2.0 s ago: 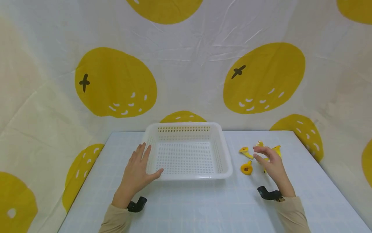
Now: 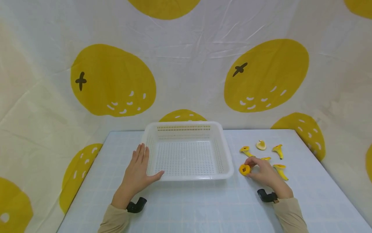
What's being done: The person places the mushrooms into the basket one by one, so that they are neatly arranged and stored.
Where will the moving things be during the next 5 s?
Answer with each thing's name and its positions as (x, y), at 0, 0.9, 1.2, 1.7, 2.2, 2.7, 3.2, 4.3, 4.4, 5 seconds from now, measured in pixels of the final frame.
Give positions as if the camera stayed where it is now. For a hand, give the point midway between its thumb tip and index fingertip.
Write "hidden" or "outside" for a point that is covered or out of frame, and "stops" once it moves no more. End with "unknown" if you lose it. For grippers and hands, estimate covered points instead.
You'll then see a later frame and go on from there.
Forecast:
yellow chanterelle mushroom: (245, 170) (245, 174) (245, 172) (248, 165) (251, 155) (247, 143) (232, 134) (187, 117) (183, 118) (168, 133)
right hand: (247, 172) (243, 177) (244, 176) (245, 167) (247, 155) (242, 143) (228, 132) (186, 115) (182, 115) (165, 132)

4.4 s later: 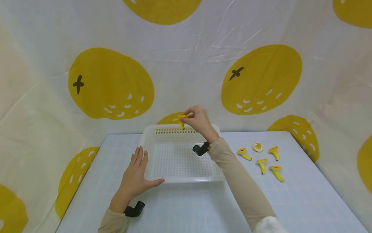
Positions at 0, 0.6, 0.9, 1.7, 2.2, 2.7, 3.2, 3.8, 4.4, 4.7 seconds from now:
yellow chanterelle mushroom: (182, 121) (166, 136) (165, 143) (167, 150) stops
right hand: (180, 118) (163, 135) (163, 142) (166, 148) (166, 148) (166, 148) (170, 145) (183, 133) (230, 126) (242, 132)

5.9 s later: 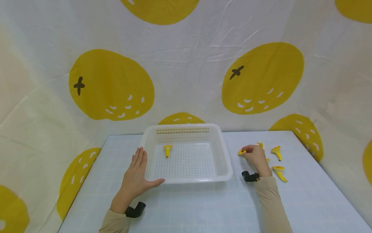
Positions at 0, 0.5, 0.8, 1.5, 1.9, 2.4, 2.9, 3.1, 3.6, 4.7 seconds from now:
yellow chanterelle mushroom: (243, 153) (243, 155) (244, 158) (244, 156) (245, 150) (244, 143) (241, 132) (237, 128) (225, 118) (185, 129)
right hand: (243, 153) (244, 155) (243, 157) (244, 155) (245, 148) (245, 140) (242, 129) (238, 125) (225, 115) (184, 127)

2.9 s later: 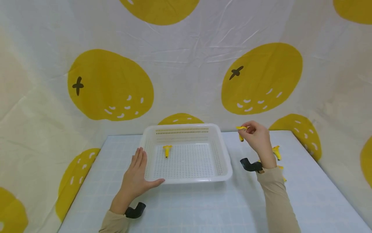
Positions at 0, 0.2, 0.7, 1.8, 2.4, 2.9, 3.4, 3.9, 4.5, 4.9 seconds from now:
yellow chanterelle mushroom: (241, 132) (237, 128) (225, 118) (185, 129) (183, 140) (182, 149) stops
right hand: (241, 130) (238, 125) (225, 115) (184, 127) (182, 139) (183, 148) stops

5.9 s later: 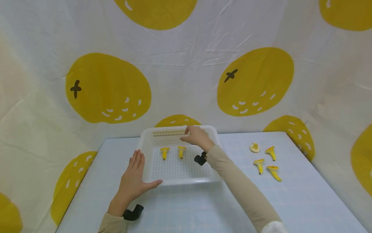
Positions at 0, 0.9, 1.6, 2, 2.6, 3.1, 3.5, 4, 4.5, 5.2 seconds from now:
yellow chanterelle mushroom: (259, 165) (259, 165) (259, 165) (259, 165) (258, 164) (258, 165) (256, 162) (254, 154) (252, 149) (248, 142)
right hand: (183, 137) (221, 129) (260, 145) (257, 160) (255, 166) (255, 165) (254, 161) (254, 151) (254, 147) (249, 139)

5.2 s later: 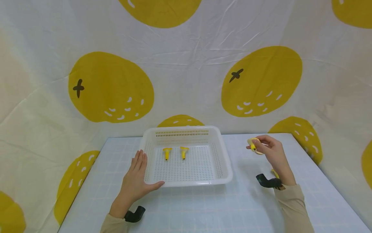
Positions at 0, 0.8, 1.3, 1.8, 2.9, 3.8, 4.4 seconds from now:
yellow chanterelle mushroom: (253, 144) (236, 133) (226, 126) (216, 121) (199, 137) (199, 150) (199, 152)
right hand: (254, 141) (236, 130) (225, 123) (214, 120) (197, 134) (199, 148) (201, 150)

